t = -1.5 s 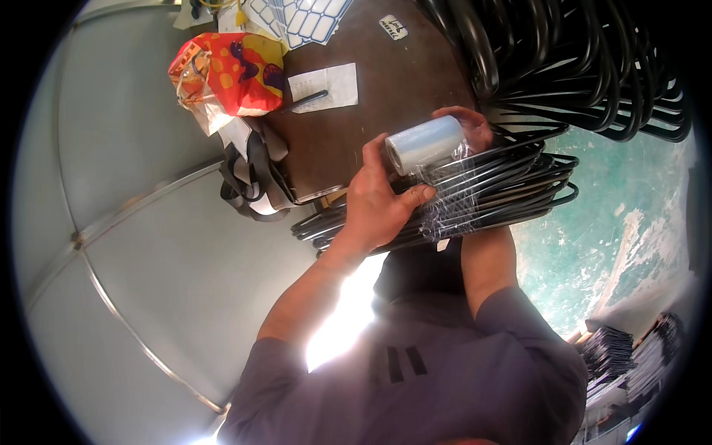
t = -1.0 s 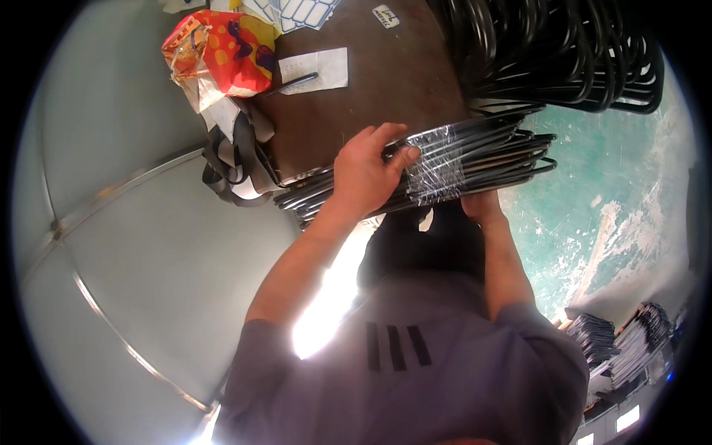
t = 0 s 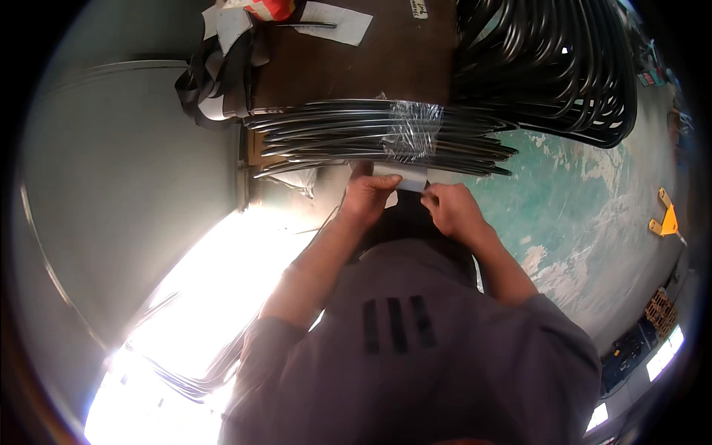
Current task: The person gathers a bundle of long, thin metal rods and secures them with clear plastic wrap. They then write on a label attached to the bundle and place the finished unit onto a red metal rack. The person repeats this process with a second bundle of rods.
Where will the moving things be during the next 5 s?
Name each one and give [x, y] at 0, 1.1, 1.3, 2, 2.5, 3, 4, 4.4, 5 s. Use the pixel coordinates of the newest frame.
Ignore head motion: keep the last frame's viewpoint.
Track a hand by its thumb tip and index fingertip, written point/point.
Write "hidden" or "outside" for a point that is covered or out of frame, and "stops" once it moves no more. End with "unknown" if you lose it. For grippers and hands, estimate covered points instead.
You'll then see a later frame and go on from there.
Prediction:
roll of clear plastic wrap: [400, 177] [393, 136] [389, 138] [409, 94] [418, 85] [401, 93] [384, 167] [380, 157] [379, 81]
left hand: [395, 177]/[388, 150] [384, 140]/[391, 132] [384, 145]/[388, 135] [358, 103]/[383, 82] [382, 78]/[407, 65] [389, 106]/[381, 89] [355, 157]/[385, 139] [348, 151]/[384, 133] [357, 129]/[373, 117]
right hand: [429, 202]/[428, 193] [427, 163]/[400, 112] [418, 164]/[403, 115] [418, 116]/[419, 75] [423, 112]/[428, 70] [419, 103]/[410, 78] [411, 170]/[382, 142] [413, 154]/[381, 138] [420, 71]/[394, 53]

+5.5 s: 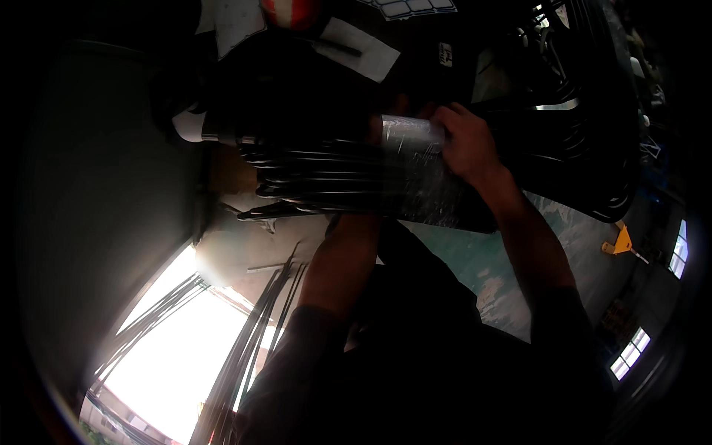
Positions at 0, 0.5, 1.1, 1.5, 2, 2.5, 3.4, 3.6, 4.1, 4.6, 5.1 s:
roll of clear plastic wrap: [413, 132] [386, 226] [398, 232] [415, 162] [418, 135] [405, 144] [393, 242] [407, 238] [430, 167] [411, 141] [399, 193]
left hand: [378, 124]/[402, 112] [354, 205]/[382, 184] [359, 213]/[397, 198] [363, 212]/[397, 191] [366, 150]/[387, 132] [376, 151]/[400, 132] [364, 232]/[386, 214] [373, 227]/[399, 212] [366, 220]/[396, 206] [359, 178]/[380, 167] [373, 160]/[384, 148]
right hand: [447, 133]/[435, 121] [411, 228]/[414, 179] [428, 239]/[407, 216] [444, 166]/[437, 147] [453, 135]/[440, 116] [450, 164]/[433, 151] [427, 238]/[408, 218] [432, 251]/[414, 219] [464, 165]/[457, 144] [442, 133]/[429, 123] [433, 179]/[430, 148]

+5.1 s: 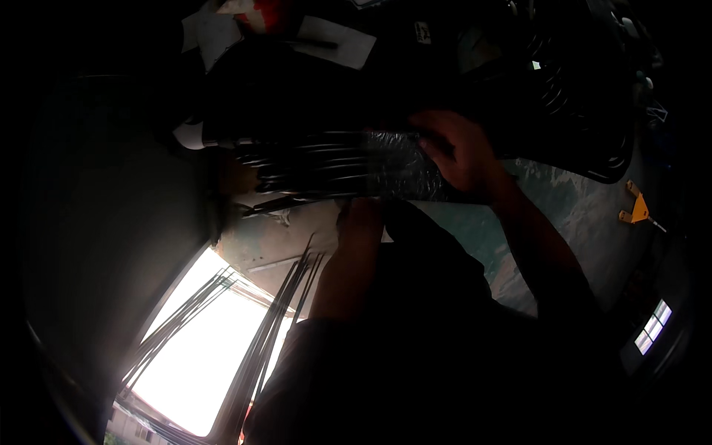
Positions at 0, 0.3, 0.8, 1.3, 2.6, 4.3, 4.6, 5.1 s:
roll of clear plastic wrap: [392, 171] [388, 202] [405, 211] [423, 118] hidden [431, 84] [428, 81] [424, 131]
left hand: [367, 143]/[374, 130] [356, 188]/[382, 165] [373, 204]/[396, 182] [361, 171]/[380, 158] [369, 148]/[392, 124] [380, 136]/[397, 121] [381, 126]/[397, 111] [396, 122]/[413, 111]
right hand: [420, 154]/[414, 124] [413, 200]/[409, 157] [432, 215]/[407, 193] [459, 120]/[445, 97] [438, 154]/[440, 128] [443, 96]/[439, 66] [438, 87]/[432, 69] [433, 95]/[429, 86]

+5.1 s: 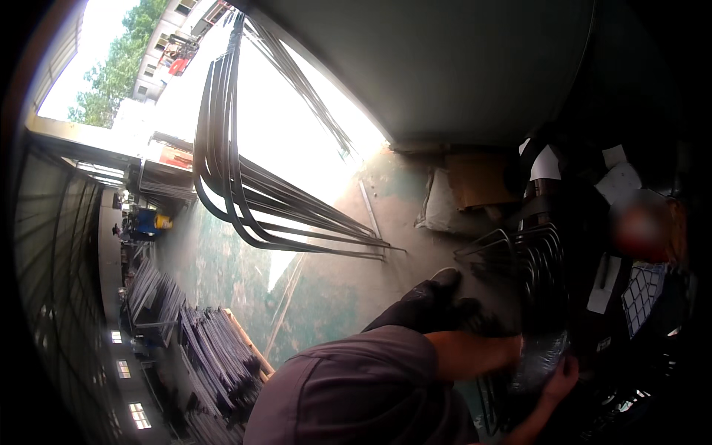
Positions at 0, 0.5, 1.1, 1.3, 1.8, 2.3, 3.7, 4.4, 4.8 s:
roll of clear plastic wrap: [541, 360] [496, 367] [574, 350] [566, 346] hidden hidden [567, 342] [556, 317] [499, 342]
left hand: [548, 337]/[555, 348] [504, 345]/[514, 355] [520, 328]/[523, 344] [531, 309]/[538, 326] [528, 318]/[536, 327] [523, 319]/[534, 333] [513, 319]/[522, 336] [543, 301]/[555, 314] [513, 311]/[520, 338]
right hand: [562, 360]/[566, 355] [558, 365]/[563, 367] [556, 358]/[583, 356] [559, 348]/[576, 346] [553, 342]/[554, 341] [563, 338]/[556, 344] [550, 351]/[583, 336] [558, 331]/[565, 320] [507, 354]/[537, 332]

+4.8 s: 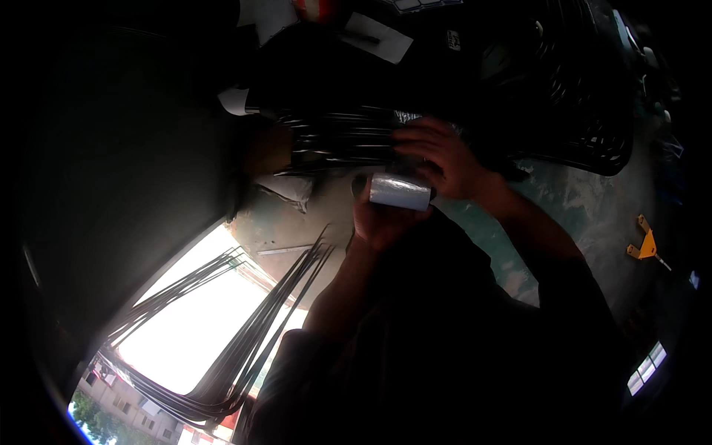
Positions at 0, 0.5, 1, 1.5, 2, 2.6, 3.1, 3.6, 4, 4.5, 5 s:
roll of clear plastic wrap: [400, 191] [407, 110] [406, 88] [391, 168] [394, 163] [396, 95] [396, 84] [363, 11] [336, 36] stops
left hand: [368, 173]/[405, 164] [373, 164]/[400, 152] [368, 130]/[389, 119] [361, 142]/[380, 128] [359, 172]/[385, 162] [415, 197]/[413, 178] [405, 130]/[396, 110] [409, 129]/[390, 118] [407, 134]/[389, 124] [405, 135]/[392, 125] [403, 132]/[394, 118]
right hand: [418, 182]/[398, 148] [413, 134]/[406, 90] [413, 108]/[410, 70] [408, 119]/[410, 101] [404, 180]/[405, 130] [404, 112]/[408, 85] [398, 101]/[405, 70] [359, 31]/[376, 11] [340, 35]/[349, 25] [390, 6]/outside [400, 13]/[407, 13]

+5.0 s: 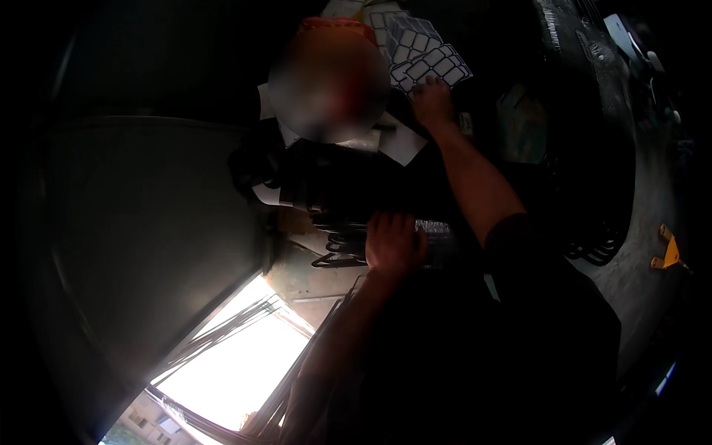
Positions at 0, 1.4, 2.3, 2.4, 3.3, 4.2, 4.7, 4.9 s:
sheet of blue-bordered labels: [432, 70] [433, 257] [435, 247] [432, 249] [434, 248] stops
black marker pen: [384, 127] [387, 117] [381, 126] [375, 143] [413, 97] [514, 362] outside hidden
white paper slip: [399, 140] [399, 140] [374, 132] [379, 163] [389, 171] stops
left hand: [420, 231]/[411, 219] [393, 236]/[388, 219] [391, 237]/[388, 224] stops
right hand: [411, 92]/[418, 88] [399, 134]/[393, 125] [380, 144]/[385, 132] [380, 149]/[387, 138] [418, 118]/[421, 116] [493, 364]/[515, 367] outside outside

